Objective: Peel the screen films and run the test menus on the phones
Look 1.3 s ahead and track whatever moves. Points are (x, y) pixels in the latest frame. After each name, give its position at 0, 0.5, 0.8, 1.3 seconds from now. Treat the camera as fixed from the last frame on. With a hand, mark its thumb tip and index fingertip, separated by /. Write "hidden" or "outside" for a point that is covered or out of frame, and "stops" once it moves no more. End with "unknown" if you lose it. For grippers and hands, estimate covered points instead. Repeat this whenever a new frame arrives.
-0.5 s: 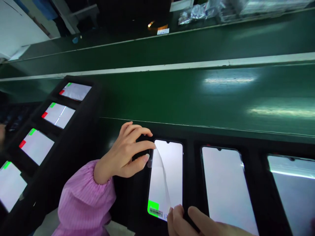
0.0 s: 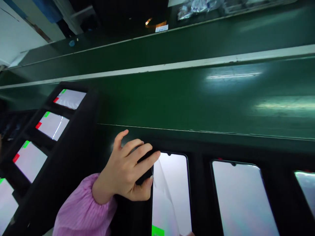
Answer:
clear screen film with barcode label: (163, 200) (165, 174) (166, 163) (170, 159)
left hand: (148, 173)/(159, 155) (151, 163)/(158, 147) (132, 161)/(138, 156) (123, 225)/(132, 221)

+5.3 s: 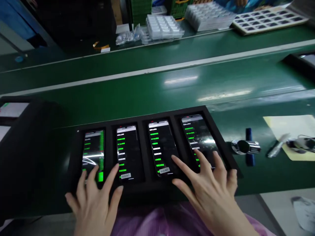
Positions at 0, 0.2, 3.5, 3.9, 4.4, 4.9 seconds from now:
left hand: (112, 182)/(113, 164) (119, 153)/(120, 142) (92, 188)/(85, 175) (92, 181)/(90, 173) (117, 178)/(114, 163) (128, 185)/(123, 167)
right hand: (177, 173)/(175, 155) (167, 147)/(168, 133) (207, 156)/(198, 146) (175, 168)/(166, 162) (174, 167)/(162, 158) (173, 168)/(168, 161)

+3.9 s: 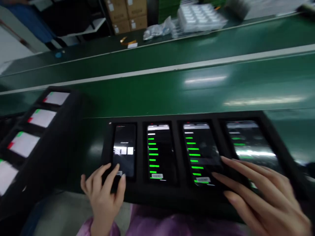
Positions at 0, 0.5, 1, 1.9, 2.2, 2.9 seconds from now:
left hand: (119, 174)/(118, 166) (149, 177)/(144, 161) (162, 188)/(154, 167) (161, 187)/(157, 166) stops
right hand: (220, 180)/(209, 171) (216, 177)/(204, 165) (215, 179)/(208, 170) (216, 176)/(208, 169) (216, 175)/(209, 170) (257, 174)/(241, 160)

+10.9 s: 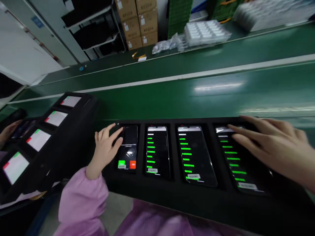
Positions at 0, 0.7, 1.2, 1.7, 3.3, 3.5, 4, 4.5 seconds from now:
black foam phone tray: (175, 156) (175, 156) (175, 156) (175, 156) (177, 120) (221, 89) stops
blue-edged smartphone: (128, 148) (128, 148) (128, 148) (128, 148) (130, 123) (145, 96) stops
blue-edged smartphone: (239, 161) (239, 161) (239, 161) (239, 161) (235, 118) (258, 86) stops
clear screen film with barcode label: (157, 152) (157, 152) (157, 152) (157, 152) (156, 123) (165, 95) stops
clear screen film with barcode label: (128, 148) (128, 148) (128, 148) (128, 148) (130, 123) (145, 96) stops
left hand: (117, 141)/(120, 133) (120, 147)/(118, 137) (121, 150)/(121, 141) (122, 148)/(123, 139) (124, 127)/(119, 111) (138, 109)/(132, 104) (177, 131)/(174, 133) (180, 131)/(173, 136)
right hand: (241, 143)/(231, 131) (241, 148)/(231, 141) (232, 149)/(225, 144) (196, 145)/(193, 141) (258, 146)/(261, 127) (231, 109)/(229, 104) (217, 134)/(214, 132) (212, 132)/(215, 135)

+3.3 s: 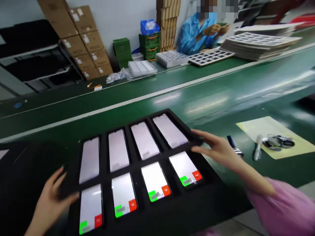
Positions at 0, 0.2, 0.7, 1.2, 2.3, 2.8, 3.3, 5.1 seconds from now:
black foam phone tray: (132, 144) (157, 110) stops
blue-edged smartphone: (90, 159) (104, 123) stops
blue-edged smartphone: (170, 130) (175, 105) stops
clear screen film with barcode label: (118, 150) (122, 119) stops
clear screen film with barcode label: (90, 159) (104, 123) stops
clear screen film with barcode label: (186, 168) (186, 168) (186, 168) (186, 168) (199, 189) (182, 170) (174, 144) (178, 161)
clear screen film with barcode label: (156, 182) (156, 182) (156, 182) (156, 182) (156, 182) (156, 182) (156, 182) (148, 200)
left hand: (79, 170)/(72, 151) (95, 142)/(90, 136) (139, 152)/(138, 154) (141, 151)/(138, 157) (191, 195)/(196, 208) (160, 161)/(165, 164) (137, 157)/(134, 156) (118, 193)/(126, 196)
right hand: (191, 146)/(189, 130) (169, 122)/(168, 118) (167, 144)/(166, 142) (165, 143)/(168, 144) (183, 141)/(179, 138) unknown

